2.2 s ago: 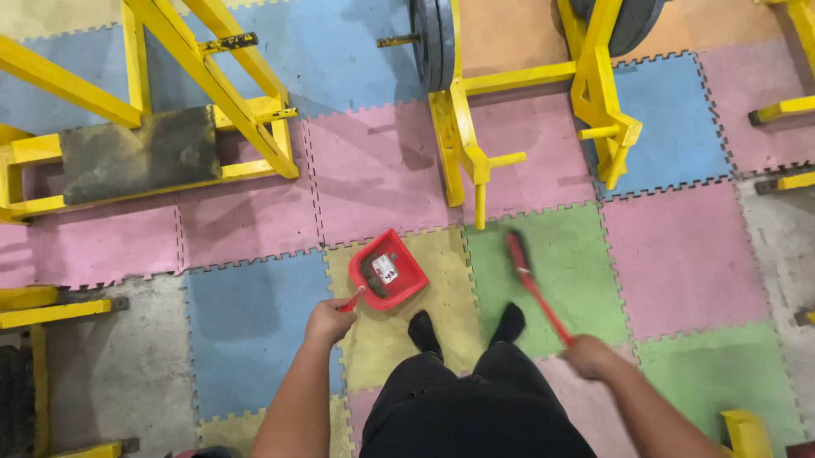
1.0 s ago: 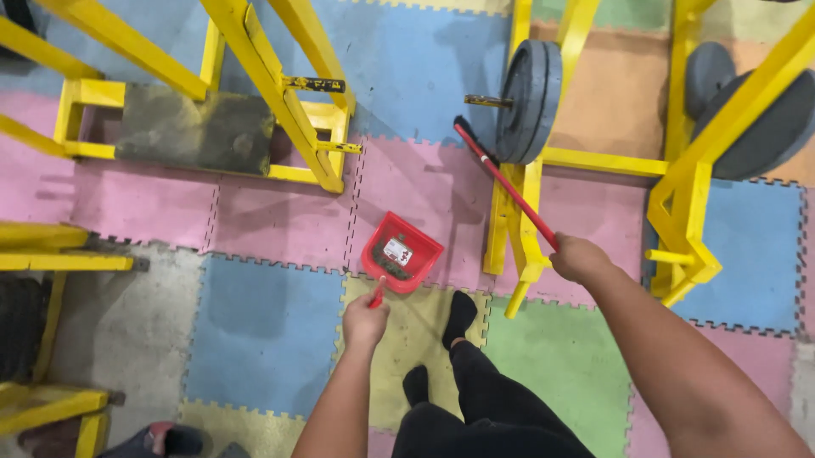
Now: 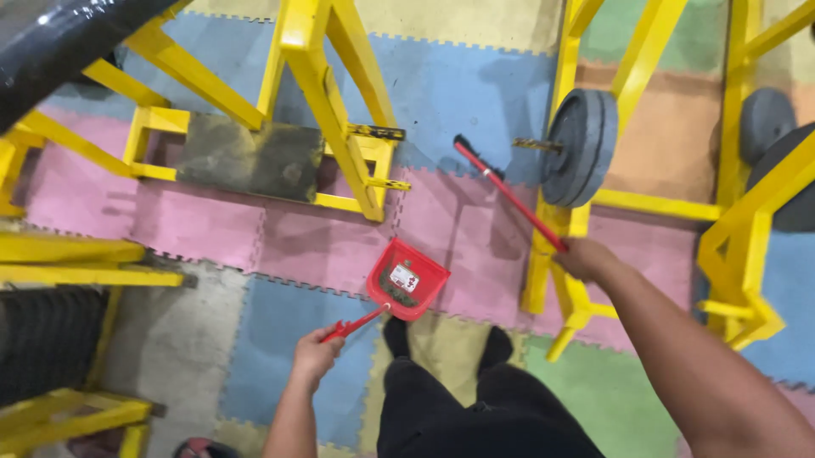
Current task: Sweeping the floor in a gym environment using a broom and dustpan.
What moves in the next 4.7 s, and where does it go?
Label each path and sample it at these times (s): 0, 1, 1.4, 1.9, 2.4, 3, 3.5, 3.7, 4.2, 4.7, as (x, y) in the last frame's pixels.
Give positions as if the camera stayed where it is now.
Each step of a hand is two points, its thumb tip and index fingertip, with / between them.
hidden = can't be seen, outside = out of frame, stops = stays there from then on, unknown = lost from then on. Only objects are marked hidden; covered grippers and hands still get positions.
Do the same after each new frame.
red long-handled dustpan: (406, 279) (352, 274) (361, 283) (381, 298) (415, 302) (356, 286) (327, 269) (304, 264) (295, 262) (292, 257)
red broom with black bristles: (507, 192) (488, 250) (423, 309) (514, 390) outside (377, 345) outside (436, 440) (345, 339) (362, 315)
left hand: (342, 340)/(339, 328) (316, 314)/(315, 300) (342, 318)/(339, 305) (331, 333)/(335, 325) (340, 309)/(344, 293) (310, 285)/(322, 274) (246, 265)/(259, 256) (234, 266)/(247, 251) (235, 267)/(250, 255) (232, 277)/(235, 271)
right hand: (554, 261)/(560, 255) (526, 337)/(536, 323) (451, 396)/(461, 373) outside outside (360, 449)/(372, 427) outside outside (336, 432)/(356, 408) (326, 394)/(345, 376)

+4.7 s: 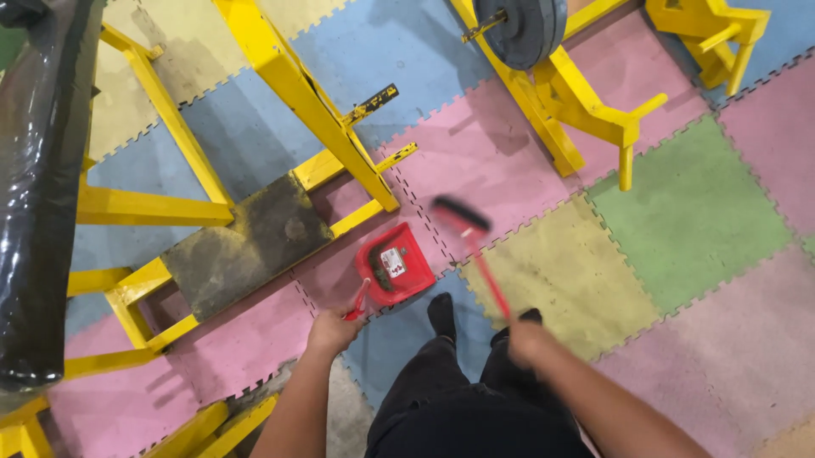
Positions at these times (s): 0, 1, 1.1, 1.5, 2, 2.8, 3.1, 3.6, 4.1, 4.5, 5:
red long-handled dustpan: (393, 265) (473, 137) (475, 126) (479, 107) (445, 7) outside outside outside outside outside outside
red broom with black bristles: (484, 265) (615, 248) (590, 213) (526, 73) outside outside outside outside outside outside outside
left hand: (364, 321)/(358, 317) (435, 192)/(431, 184) (448, 175)/(445, 165) (449, 140)/(443, 138) (429, 73)/(419, 70) (367, 36)/(360, 41) (351, 28)/(344, 34) (346, 13)/(340, 22) (323, 7)/(318, 15) outside outside
right hand: (519, 344)/(516, 321) (624, 290)/(639, 298) (604, 257)/(616, 266) (608, 158)/(605, 138) (589, 35)/(581, 30) outside outside outside outside outside outside

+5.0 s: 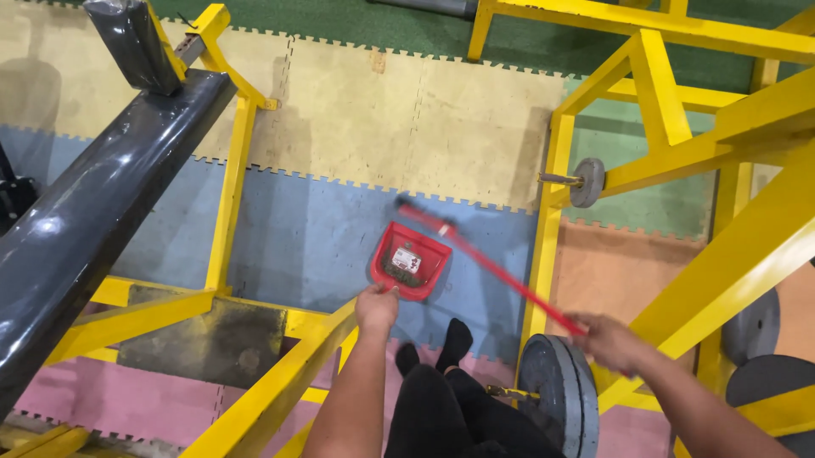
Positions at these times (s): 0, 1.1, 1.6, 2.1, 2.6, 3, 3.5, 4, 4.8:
red long-handled dustpan: (409, 261) (398, 249) (403, 134) (412, 97) (411, 101) (375, 73) (303, 88) (278, 68) (268, 40)
red broom with black bristles: (484, 261) (477, 194) (551, 93) (541, 85) (479, 99) (565, 61) (425, 105) (361, 23) outside
left hand: (396, 287)/(382, 285) (345, 260)/(348, 255) (358, 185)/(358, 178) (390, 137)/(386, 133) (375, 134)/(372, 129) (320, 136)/(318, 132) (289, 132)/(285, 130) (251, 115)/(253, 114) (255, 77)/(256, 82)
right hand: (565, 340)/(561, 313) (517, 296)/(526, 269) (574, 160)/(584, 150) (549, 147)/(558, 148) (553, 156)/(548, 151) (606, 98)/(605, 107) (458, 161)/(461, 150) (422, 61)/(422, 39) outside

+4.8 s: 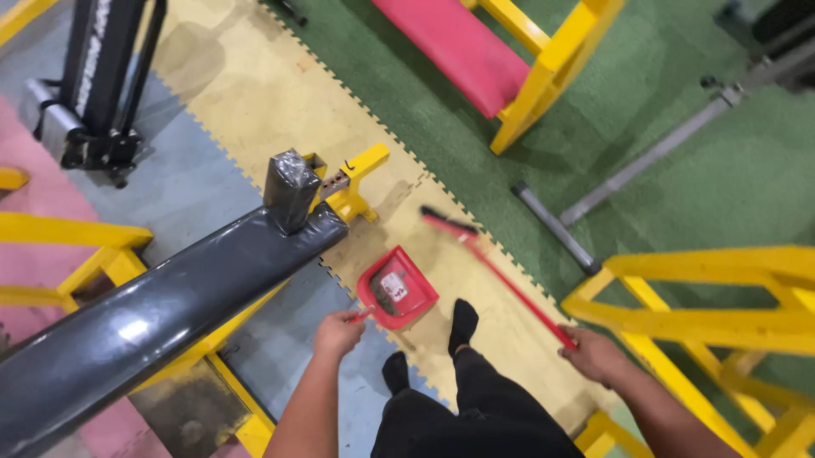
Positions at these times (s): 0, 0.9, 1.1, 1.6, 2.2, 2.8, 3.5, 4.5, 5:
red long-handled dustpan: (396, 289) (380, 324) (370, 371) (363, 422) (351, 440) (325, 423) (305, 422) outside outside
red broom with black bristles: (500, 275) (483, 221) (466, 235) (425, 401) (441, 352) (437, 255) (346, 318) (409, 428) (372, 308)
left hand: (361, 327)/(361, 318) (362, 431)/(357, 415) outside outside outside outside outside outside outside
right hand: (560, 352)/(560, 327) (546, 264)/(548, 255) (505, 283)/(515, 281) (520, 404)/(510, 381) (516, 391)/(503, 378) (501, 276)/(504, 272) (388, 266)/(386, 258) (440, 358)/(427, 357) (428, 285)/(424, 273)

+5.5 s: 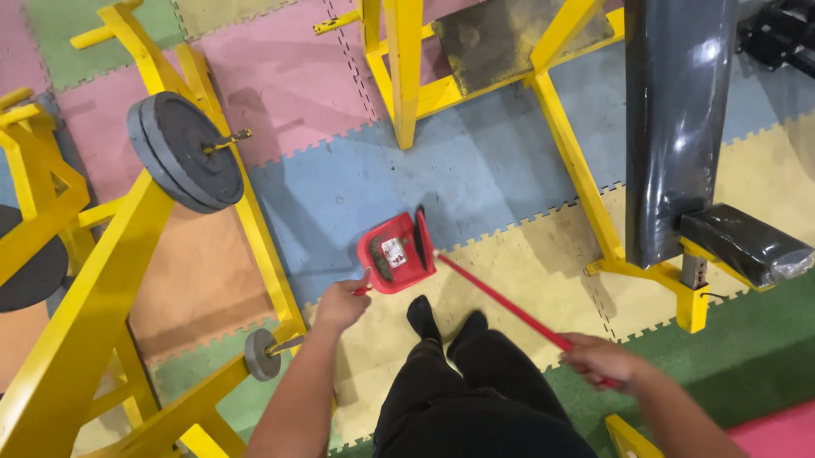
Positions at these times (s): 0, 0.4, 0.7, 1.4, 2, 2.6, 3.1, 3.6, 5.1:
red long-handled dustpan: (395, 253) (416, 213) (422, 185) (419, 177) (396, 240) (402, 352) (396, 369) (381, 359) (511, 380)
red broom with black bristles: (492, 293) (557, 173) (548, 120) (548, 127) (446, 212) (435, 270) (414, 256) (369, 194) (386, 315)
left hand: (365, 298)/(363, 284) (376, 266)/(373, 258) (399, 233)/(390, 226) (412, 230)/(403, 226) (416, 316)/(403, 310) (435, 421)/(422, 414) (426, 423)/(413, 416) (423, 404)/(421, 401) (598, 398)/(593, 398)
right hand: (563, 357)/(557, 336) (615, 249)/(617, 226) (576, 180)/(576, 174) (636, 168)/(623, 152) (557, 236)/(540, 214) (508, 283)/(504, 276) (517, 225)/(492, 205) (446, 164)/(442, 167) (437, 269)/(423, 264)

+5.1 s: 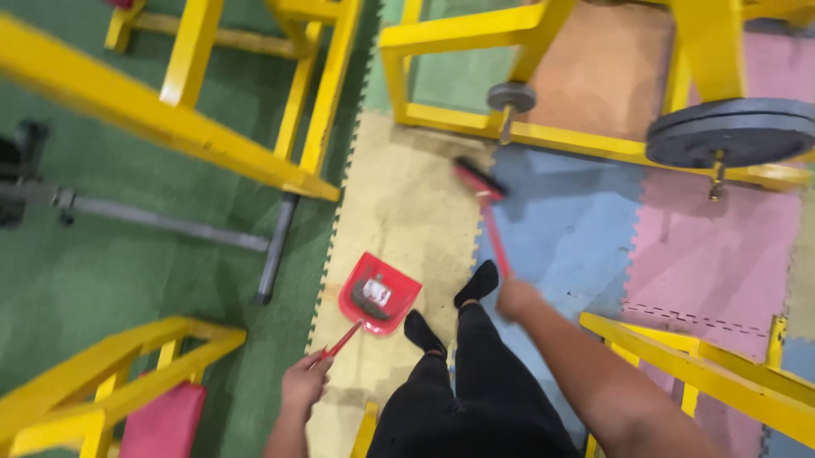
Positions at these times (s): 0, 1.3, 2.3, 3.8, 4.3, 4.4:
red long-handled dustpan: (378, 294) (344, 322) (286, 396) (207, 453) (207, 447) (210, 444)
red broom with black bristles: (490, 223) (405, 269) (328, 361) (286, 348) (290, 308) (277, 355)
left hand: (330, 361)/(326, 354) (340, 389)/(338, 385) (305, 453)/(308, 451) (228, 457)/(229, 455) (231, 450)/(233, 448) (234, 452)/(233, 451)
right hand: (507, 292)/(513, 282) (497, 257)/(491, 240) (403, 326)/(394, 301) (346, 321)/(342, 306) (342, 296)/(339, 283) (329, 335)/(337, 318)

